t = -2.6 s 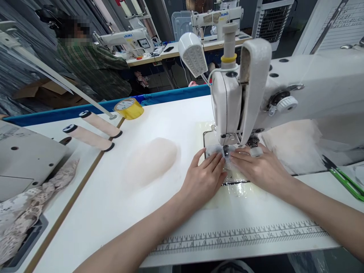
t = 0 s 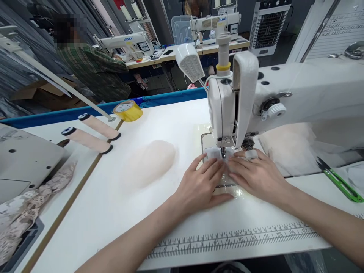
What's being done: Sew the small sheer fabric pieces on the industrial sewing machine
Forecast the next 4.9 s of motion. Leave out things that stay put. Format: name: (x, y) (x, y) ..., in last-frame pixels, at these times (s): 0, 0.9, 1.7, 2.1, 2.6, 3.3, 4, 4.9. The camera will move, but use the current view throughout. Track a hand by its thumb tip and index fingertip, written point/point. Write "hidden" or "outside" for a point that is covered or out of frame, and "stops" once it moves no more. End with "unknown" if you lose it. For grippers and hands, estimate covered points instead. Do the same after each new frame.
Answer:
sheer pale pink fabric piece: (225, 167) (227, 171) (225, 167) (225, 167) (225, 168) (224, 165) (219, 179) (228, 183)
left hand: (234, 194)/(229, 169) (223, 183)/(228, 171) (221, 179)/(228, 168) (222, 177)/(226, 167) (226, 183)/(223, 168) (223, 171)/(220, 154) (213, 174)/(211, 169) (229, 178)/(222, 177)
right hand: (232, 170)/(228, 164) (239, 175)/(231, 181) (235, 171)/(229, 172) (235, 171)/(229, 172) (232, 172)/(228, 170) (231, 166)/(229, 158) (236, 184)/(225, 193) (227, 180)/(230, 184)

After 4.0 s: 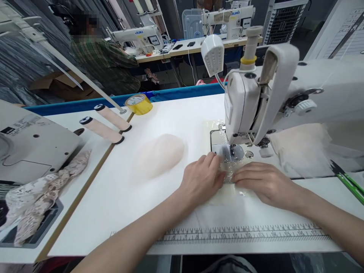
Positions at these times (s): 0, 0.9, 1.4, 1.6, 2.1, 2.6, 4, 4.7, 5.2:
sheer pale pink fabric piece: (229, 174) (239, 179) (237, 180) (237, 181) (238, 178) (238, 179) (241, 184) stops
left hand: (222, 170)/(220, 165) (241, 174)/(233, 173) (236, 179)/(233, 173) (233, 177)/(236, 177) (231, 175)/(237, 172) (232, 176)/(234, 179) (234, 179)/(242, 176) (234, 179)/(241, 177) (235, 181)/(236, 182)
right hand: (245, 180)/(234, 189) (238, 176)/(240, 180) (241, 174)/(239, 175) (245, 177)/(241, 180) (245, 179)/(237, 173) (245, 180)/(238, 173) (258, 190)/(246, 190) (257, 192)/(246, 191) (255, 190)/(247, 190)

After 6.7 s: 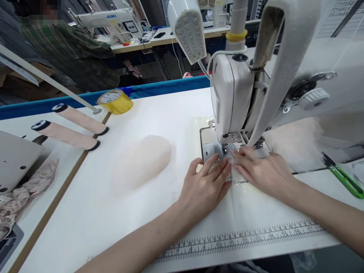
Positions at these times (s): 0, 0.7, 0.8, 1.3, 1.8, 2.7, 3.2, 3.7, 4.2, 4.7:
sheer pale pink fabric piece: (233, 165) (230, 163) (230, 162) (231, 163) (231, 165) (230, 167) (228, 163) (227, 161) stops
left hand: (230, 180)/(233, 168) (231, 178)/(231, 164) (231, 178)/(231, 164) (231, 177)/(231, 163) (229, 176)/(231, 164) (227, 173)/(233, 170) (230, 185)/(232, 170) (230, 173)/(230, 158) (231, 179)/(231, 165) (231, 176)/(230, 162)
right hand: (237, 163)/(234, 154) (234, 158)/(233, 152) (234, 158)/(232, 152) (236, 155)/(234, 147) (239, 173)/(238, 168) (240, 169)/(237, 171) (241, 170)/(236, 172) (241, 157)/(233, 158) (245, 162)/(232, 158) (244, 159)/(232, 156)

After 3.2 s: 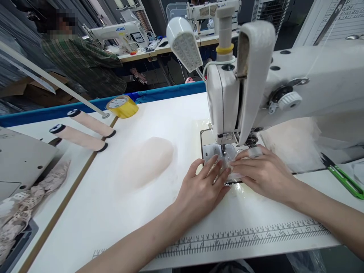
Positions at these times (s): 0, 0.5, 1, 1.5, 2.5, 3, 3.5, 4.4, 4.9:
left hand: (229, 184)/(231, 170) (229, 173)/(229, 158) (229, 179)/(229, 165) (230, 176)/(229, 162) (215, 163)/(215, 153) (214, 166)/(219, 159) (231, 179)/(228, 161) (231, 179)/(228, 160) (223, 170)/(225, 157)
right hand: (239, 169)/(234, 172) (239, 157)/(231, 158) (243, 162)/(230, 159) (243, 159)/(231, 157) (251, 153)/(244, 161) (247, 167)/(231, 168) (248, 165)/(232, 168) (245, 164)/(233, 162) (236, 155)/(232, 158)

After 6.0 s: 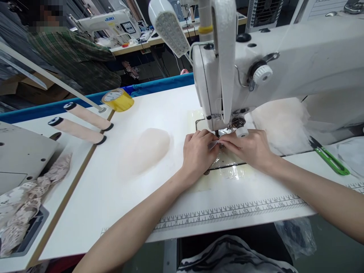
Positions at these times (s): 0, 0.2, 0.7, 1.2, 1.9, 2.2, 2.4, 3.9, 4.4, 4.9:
sheer pale pink fabric piece: (219, 146) (220, 145) (220, 145) (218, 144) (214, 143) (215, 142) (215, 142) (213, 141) (171, 184) (128, 154)
left hand: (215, 143)/(218, 143) (214, 142)/(217, 144) (218, 142)/(218, 144) (217, 160)/(223, 153) (216, 161)/(223, 153) (216, 159)/(222, 152) (215, 157)/(221, 150) (206, 147)/(210, 139) (167, 166)/(173, 175) (122, 135)/(130, 138)
right hand: (223, 140)/(224, 141) (223, 139)/(224, 140) (223, 139)/(225, 140) (230, 151)/(223, 152) (234, 154)/(222, 153) (234, 153)/(222, 152) (234, 152)/(223, 150) (234, 145)/(221, 143) (192, 176)/(187, 172) (146, 143)/(150, 148)

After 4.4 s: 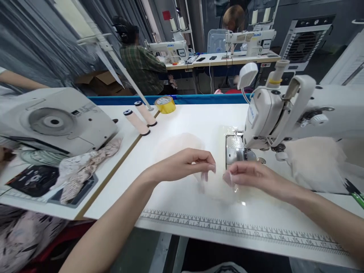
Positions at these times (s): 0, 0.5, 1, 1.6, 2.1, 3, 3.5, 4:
sheer pale pink fabric piece: (216, 180) (180, 148) (185, 149) stops
sheer pale pink fabric piece: hidden hidden hidden (316, 152) (320, 161) (321, 177) outside outside
left hand: (215, 165)/(214, 175) (175, 132)/(177, 136) (180, 134)/(183, 132) (225, 169)/(222, 172) (308, 182)/(299, 180) (324, 180)/(315, 177) (321, 168)/(313, 176) unknown
right hand: (232, 180)/(224, 175) (195, 143)/(194, 148) (202, 142)/(199, 137) (319, 172)/(301, 168) (332, 148)/(317, 145) (324, 170)/(344, 188) outside outside

